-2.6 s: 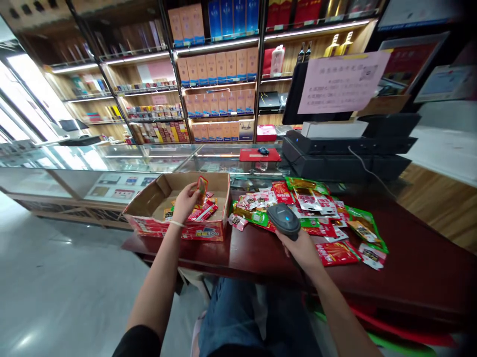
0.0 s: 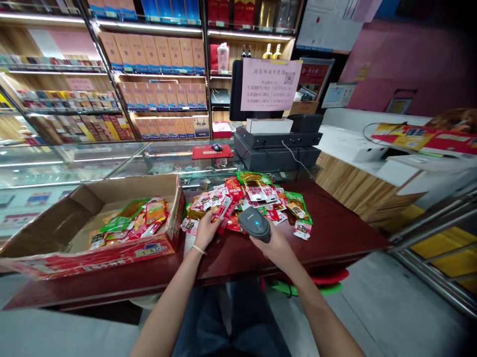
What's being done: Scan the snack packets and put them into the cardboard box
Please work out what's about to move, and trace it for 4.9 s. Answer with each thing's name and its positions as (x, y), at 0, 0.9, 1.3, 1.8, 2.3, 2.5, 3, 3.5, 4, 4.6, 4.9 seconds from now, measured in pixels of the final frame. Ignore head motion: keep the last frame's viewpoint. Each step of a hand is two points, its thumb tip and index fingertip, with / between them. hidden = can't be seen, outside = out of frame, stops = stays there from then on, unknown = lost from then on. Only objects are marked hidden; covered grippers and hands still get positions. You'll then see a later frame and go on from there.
handheld barcode scanner: (255, 224) (257, 215) (239, 213) (251, 212) (279, 217) (283, 218) (281, 218) (255, 216) (246, 221) (246, 221) (250, 216)
long red snack packet: (223, 209) (190, 183) (144, 219) stops
long red snack packet: (233, 224) (233, 224) (233, 224) (233, 224) (238, 223) (240, 223) (234, 218) (218, 212) (220, 214) (225, 215) (225, 209)
left hand: (223, 218)/(222, 214) (179, 198)/(180, 190) (139, 204)/(139, 195) (173, 206)/(176, 198) (235, 227)/(241, 218) (237, 231)/(243, 219) (230, 221)/(232, 216) (211, 210)/(207, 207) (216, 210)/(214, 207) (219, 213)/(219, 207) (220, 207)/(219, 202)
right hand: (252, 236)/(254, 223) (247, 228)/(255, 236) (229, 226)/(237, 233) (242, 224)/(248, 231) (270, 227)/(276, 233) (274, 228)/(280, 235) (272, 228)/(278, 237) (249, 230)/(256, 233) (242, 233)/(244, 230) (243, 233)/(244, 226) (245, 226)/(248, 222)

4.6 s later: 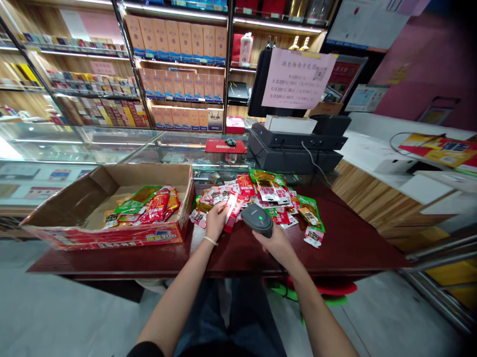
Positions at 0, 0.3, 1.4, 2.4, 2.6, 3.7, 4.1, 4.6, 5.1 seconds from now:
handheld barcode scanner: (257, 219) (263, 215) (252, 209) (365, 246) (361, 245) (258, 225) (260, 222) (244, 208) (241, 204)
long red snack packet: (233, 210) (234, 204) hidden (163, 202) stops
small pink and white snack packet: (314, 236) (314, 236) (314, 236) (317, 238) (311, 237) (228, 202) (229, 202) (149, 177) hidden
left hand: (230, 208)/(230, 202) (232, 203)/(231, 197) (172, 192)/(174, 184) (325, 251)/(317, 238) (309, 244)/(309, 241) (228, 206)/(225, 203) (230, 204)/(227, 202) (146, 187)/(148, 179) (153, 197)/(156, 192)
right hand: (253, 231)/(255, 224) (256, 225)/(260, 220) (246, 221)/(250, 221) (353, 254)/(358, 261) (348, 251)/(355, 261) (253, 237)/(254, 226) (256, 234)/(258, 226) (235, 219)/(241, 221) (235, 217)/(242, 225)

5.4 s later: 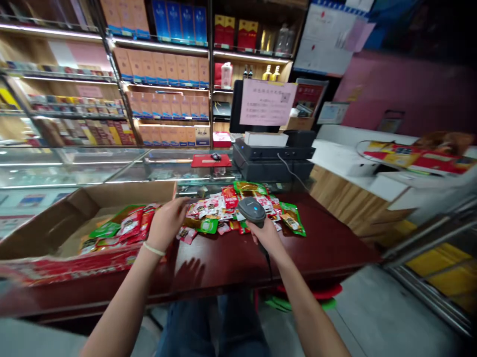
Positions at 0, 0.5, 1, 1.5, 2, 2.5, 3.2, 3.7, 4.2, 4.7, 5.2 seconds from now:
handheld barcode scanner: (252, 210) (328, 221) (339, 231) (326, 230) (262, 227) (233, 234) (230, 223) (230, 223) (297, 227) (336, 233) (336, 232)
small amber and white snack packet: (291, 220) (291, 220) (291, 220) (270, 218) (213, 215) (206, 216) (174, 196) (159, 208) (146, 217) stops
large green snack packet: (292, 218) (292, 218) (292, 218) (292, 218) (292, 218) (292, 218) (292, 218) (292, 218) (292, 218) (297, 218) (302, 220)
left hand: (188, 207)/(191, 202) (277, 215)/(279, 211) (295, 230)/(298, 222) (276, 218)/(274, 218) (215, 213)/(210, 211) (206, 210)/(202, 209) (169, 199)/(168, 195) (161, 213)/(165, 207) (252, 214)/(255, 211) (305, 239)/(303, 222) (301, 231)/(303, 228)
right hand: (246, 222)/(252, 230) (317, 229)/(324, 239) (330, 237)/(337, 249) (315, 239)/(323, 254) (255, 239)/(258, 242) (229, 247)/(231, 239) (222, 234)/(227, 234) (222, 234)/(228, 240) (288, 237)/(295, 246) (327, 238)/(328, 244) (327, 237)/(329, 242)

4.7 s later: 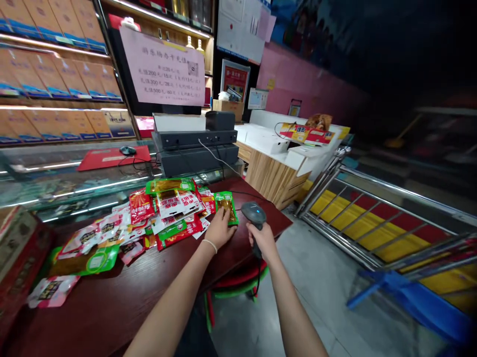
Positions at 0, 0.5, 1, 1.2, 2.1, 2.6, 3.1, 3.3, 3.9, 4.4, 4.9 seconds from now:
handheld barcode scanner: (254, 215) (254, 215) (225, 223) (186, 238) (149, 259) (123, 274) (141, 257) (143, 255) (184, 235) (197, 231) (195, 231)
large green snack packet: (226, 207) (230, 209) (158, 232) (125, 250) (105, 231) (105, 233) outside outside stops
large white and red snack packet: (179, 204) (179, 204) (179, 204) (179, 204) (179, 204) (179, 204) (179, 204) (179, 204) (179, 204) (185, 203) (148, 206)
left hand: (234, 227)/(231, 210) (228, 221)/(231, 217) (128, 245)/(127, 243) (86, 271)/(85, 265) (50, 268)/(57, 258) (46, 271)/(53, 265) unknown
right hand: (247, 224)/(249, 228) (247, 223)/(250, 226) (217, 235)/(222, 244) (175, 254)/(184, 260) unknown

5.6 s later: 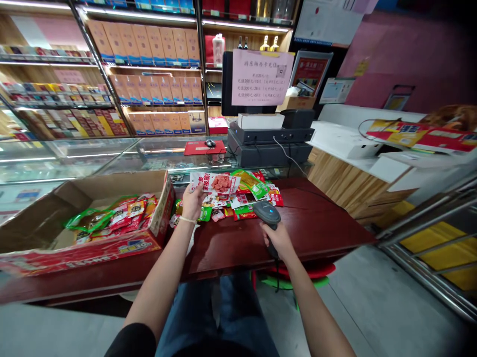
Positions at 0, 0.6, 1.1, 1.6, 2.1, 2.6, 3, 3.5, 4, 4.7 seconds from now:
handheld barcode scanner: (267, 214) (258, 214) (245, 225) (228, 209) (228, 195) (287, 191) (304, 184) (287, 188) (236, 195) (216, 196)
large white and red snack packet: (215, 183) (197, 215) (189, 205) (151, 190) (130, 207) (110, 224) stops
large green snack packet: (250, 182) (250, 182) (250, 182) (250, 182) (250, 182) (250, 182) (256, 185) (228, 163) (177, 176) (129, 170)
left hand: (204, 184)/(200, 184) (185, 193)/(189, 199) (166, 181)/(177, 186) (115, 171)/(124, 172) (129, 185)/(132, 178) (241, 185)/(245, 179) (249, 189)/(258, 181) (229, 169)/(227, 168) (184, 177)/(179, 180) (128, 176)/(127, 177)
right hand: (259, 224)/(265, 233) (248, 224)/(255, 234) (238, 240)/(243, 235) (221, 224)/(229, 229) (219, 208)/(226, 208) (279, 199)/(283, 203) (297, 191)/(299, 197) (279, 196)/(281, 205) (228, 208)/(233, 198) (205, 209)/(214, 214)

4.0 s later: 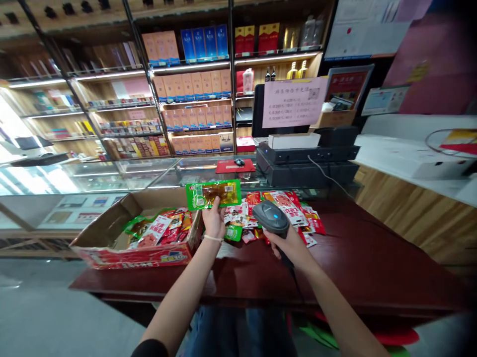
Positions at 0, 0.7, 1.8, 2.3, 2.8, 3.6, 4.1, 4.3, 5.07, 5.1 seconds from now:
handheld barcode scanner: (271, 218) (251, 217) (307, 191) (330, 198) (318, 194) (264, 203) (266, 203) (263, 204) (245, 209) (247, 209)
large green snack packet: (214, 194) (178, 188) (175, 213) stops
large white and red snack packet: (291, 209) (291, 209) (291, 209) (292, 207) (251, 195) (224, 198) (224, 192) (196, 190) (157, 229) (157, 229)
left hand: (220, 196)/(215, 198) (176, 193)/(175, 194) (248, 203)/(250, 198) (288, 216)/(295, 209) (247, 199)/(245, 197) (224, 200)/(217, 197) (222, 197)/(218, 197) (194, 195)/(190, 193) (186, 211)/(189, 206) (190, 210)/(192, 204)
right hand: (264, 232)/(267, 220) (240, 230)/(248, 236) (297, 197)/(303, 208) (321, 203)/(323, 206) (309, 202)/(309, 204) (258, 212)/(265, 221) (260, 212)/(265, 221) (255, 213)/(262, 224) (242, 219)/(250, 227) (243, 218)/(252, 227)

